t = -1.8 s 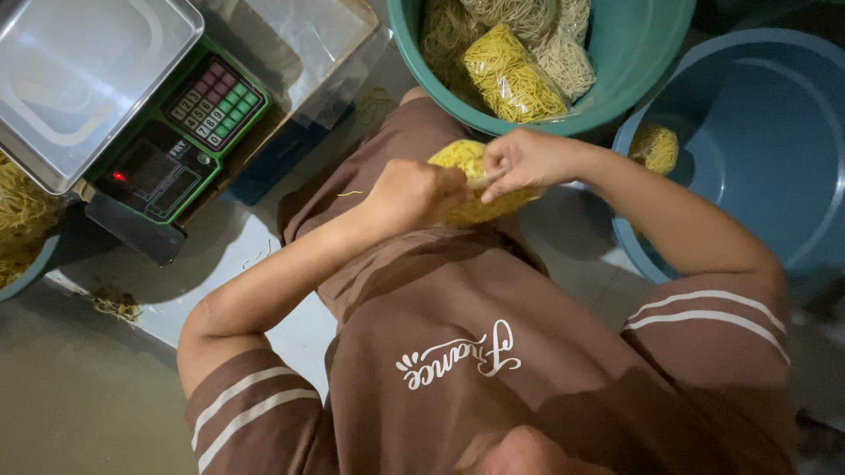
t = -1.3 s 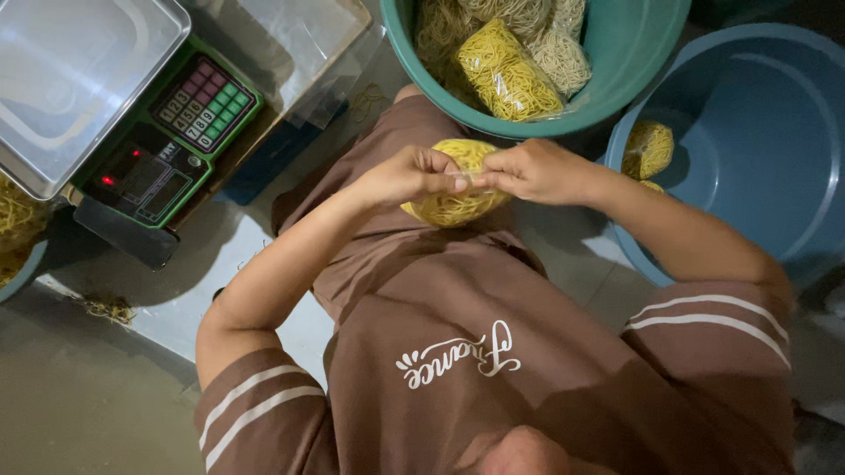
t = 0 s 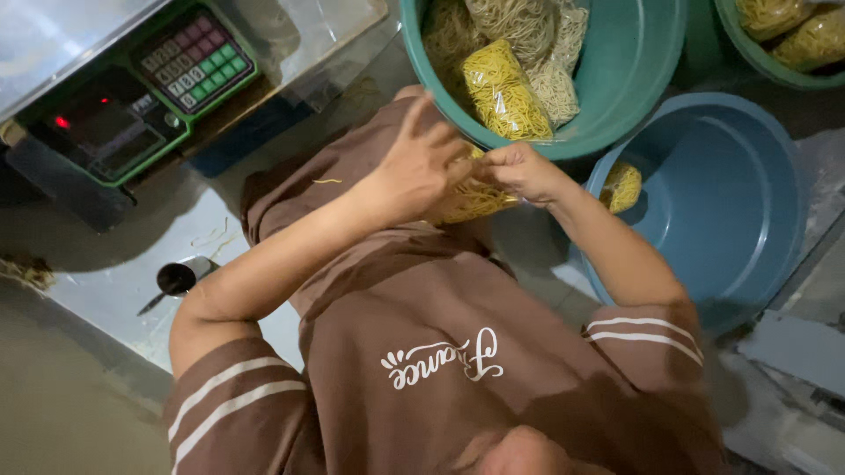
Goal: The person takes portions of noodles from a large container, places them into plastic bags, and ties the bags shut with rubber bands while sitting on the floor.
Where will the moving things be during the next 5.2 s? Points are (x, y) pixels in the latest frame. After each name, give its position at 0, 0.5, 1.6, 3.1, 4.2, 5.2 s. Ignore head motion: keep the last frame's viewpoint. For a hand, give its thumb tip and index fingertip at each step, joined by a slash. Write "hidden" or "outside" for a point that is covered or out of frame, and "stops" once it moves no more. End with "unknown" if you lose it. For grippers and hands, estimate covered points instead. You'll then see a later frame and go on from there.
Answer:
bag of yellow noodles: (473, 193) (450, 172) (453, 176) (463, 189) (450, 189) (450, 185)
left hand: (461, 171)/(465, 161) (446, 156)/(442, 158) (452, 182)/(423, 114) (483, 162)/(489, 170) (474, 190)/(469, 189) (503, 176)/(509, 174)
right hand: (476, 170)/(476, 179) (547, 141)/(547, 130) (489, 151)/(483, 160) (477, 148)/(475, 153) (477, 177)/(483, 164) (499, 179)/(495, 190)

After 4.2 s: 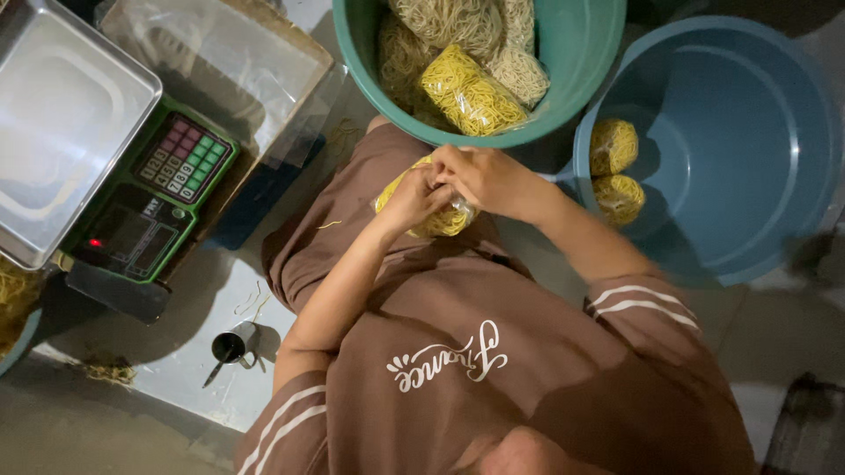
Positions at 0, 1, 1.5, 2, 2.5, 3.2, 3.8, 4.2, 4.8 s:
bag of yellow noodles: (425, 201) (423, 197) (427, 197) (454, 196) (445, 195) (447, 194) (444, 197) (438, 190) (420, 198)
left hand: (454, 194)/(449, 194) (469, 173)/(475, 170) (472, 190)/(458, 176) (460, 190)/(455, 191) (447, 191)/(437, 196) (456, 183)/(452, 170) (449, 186)/(438, 186) (421, 168)/(406, 174) (415, 170)/(398, 178)
right hand: (442, 183)/(441, 170) (467, 177)/(467, 189) (468, 173)/(468, 180) (473, 173)/(469, 174) (445, 199)/(459, 163) (455, 202)/(456, 194) (457, 198)/(481, 203) (464, 196)/(480, 207) (439, 158)/(441, 183)

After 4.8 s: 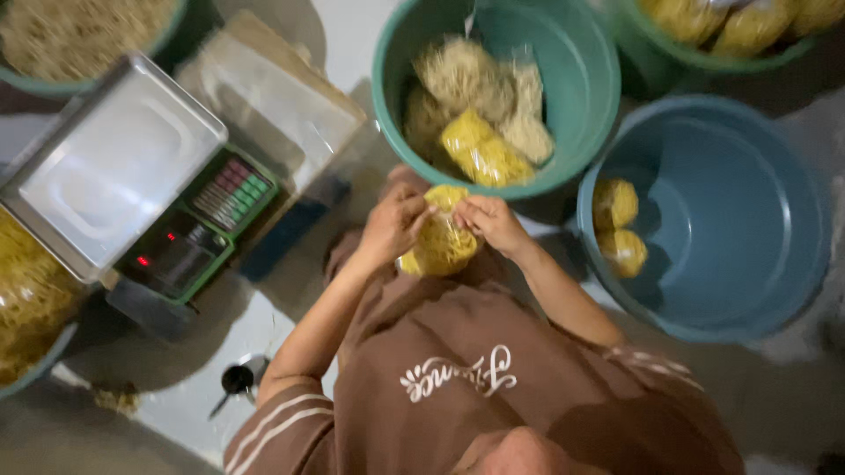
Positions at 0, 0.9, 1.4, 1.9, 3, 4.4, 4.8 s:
left hand: (436, 210)/(421, 217) (484, 190)/(482, 186) (451, 218)/(453, 212) (462, 214)/(473, 213) (477, 224)/(465, 218) (463, 247)/(464, 242) (465, 238)/(462, 238)
right hand: (458, 201)/(459, 223) (479, 211)/(481, 222) (467, 209)/(473, 231) (490, 200)/(497, 221) (466, 221)/(473, 221) (468, 237)/(459, 231) (475, 236)/(467, 234)

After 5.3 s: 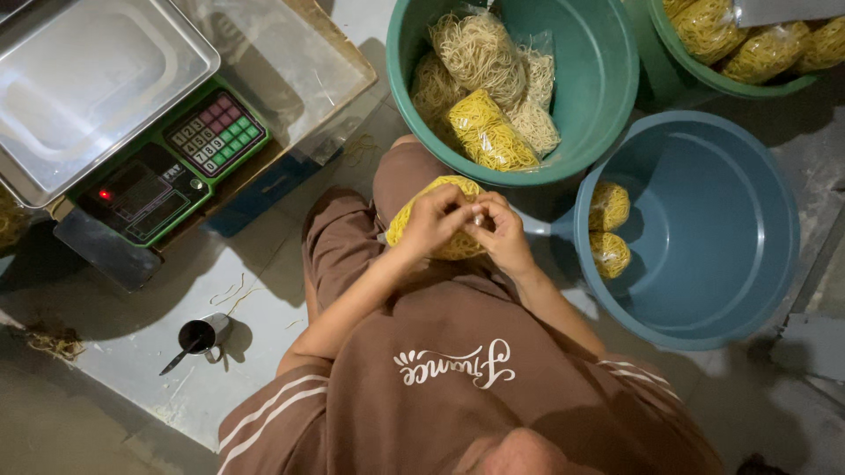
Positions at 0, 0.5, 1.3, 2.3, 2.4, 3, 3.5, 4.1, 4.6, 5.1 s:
bag of yellow noodles: (438, 219) (454, 222) (457, 218) (455, 193) (457, 190) (523, 206) (484, 207) (571, 242) (687, 277) (629, 288)
left hand: (478, 208)/(467, 210) (479, 209)/(472, 211) (459, 211)/(450, 211) (433, 181)/(441, 157) (434, 177)/(435, 148) (480, 246)/(477, 207) (445, 217)/(456, 210) (412, 208)/(422, 201) (423, 197)/(432, 194) (423, 195)/(436, 190)
right hand: (462, 226)/(474, 221) (474, 216)/(488, 224) (464, 237)/(493, 237) (441, 239)/(478, 153) (443, 227)/(471, 152) (479, 238)/(520, 189) (490, 208)/(512, 203) (589, 258)/(633, 243) (680, 263)/(738, 279) (638, 281)/(657, 279)

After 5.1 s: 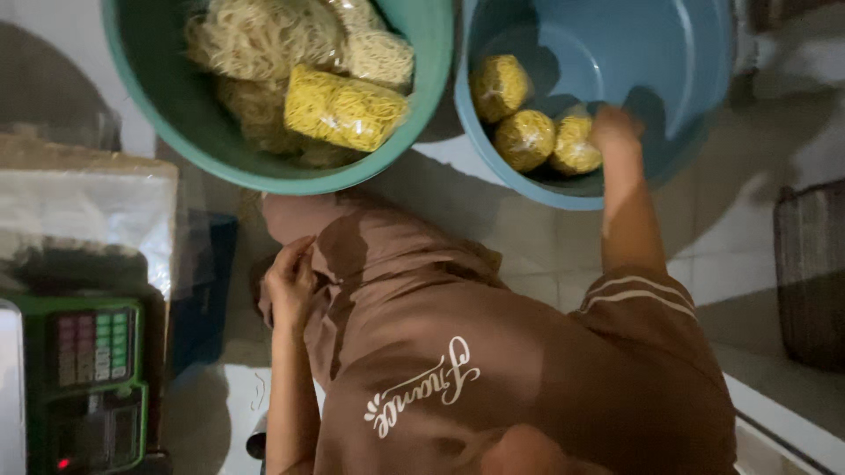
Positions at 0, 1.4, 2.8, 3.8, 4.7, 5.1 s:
bag of yellow noodles: (343, 110) (342, 214) (359, 305) (332, 300) (314, 274) (313, 238)
left hand: (306, 250)/(312, 238) (271, 302)/(277, 279) (324, 364)/(288, 323) (336, 352)/(275, 325) (239, 313)/(239, 281) (235, 257)/(211, 216)
right hand: (577, 140)/(596, 122) (348, 150)/(369, 175) (379, 292)/(353, 284) (333, 329)/(323, 323) (319, 237)/(301, 238) (316, 181)/(303, 174)

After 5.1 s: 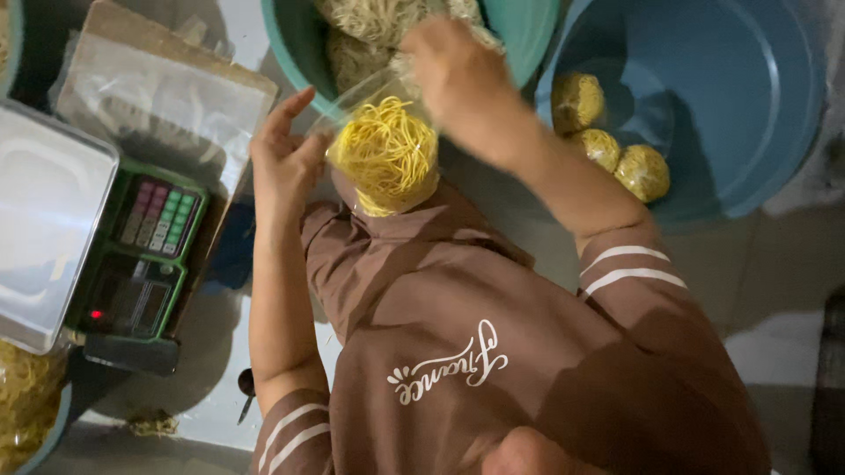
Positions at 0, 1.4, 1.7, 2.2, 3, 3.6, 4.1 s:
bag of yellow noodles: (385, 153) (366, 176) (371, 173) (366, 181) (393, 185) (387, 202) (396, 180)
left hand: (324, 132)/(316, 92) (319, 207)/(310, 144) (368, 207)/(368, 204) (379, 232)/(371, 221) (376, 230)/(353, 191) (382, 171)/(379, 196) (379, 211)/(365, 178)
right hand: (418, 79)/(410, 68) (400, 183)/(403, 197) (383, 212)/(396, 222) (428, 204)/(423, 203) (442, 184)/(460, 182) (375, 199)/(367, 154) (385, 181)/(410, 183)

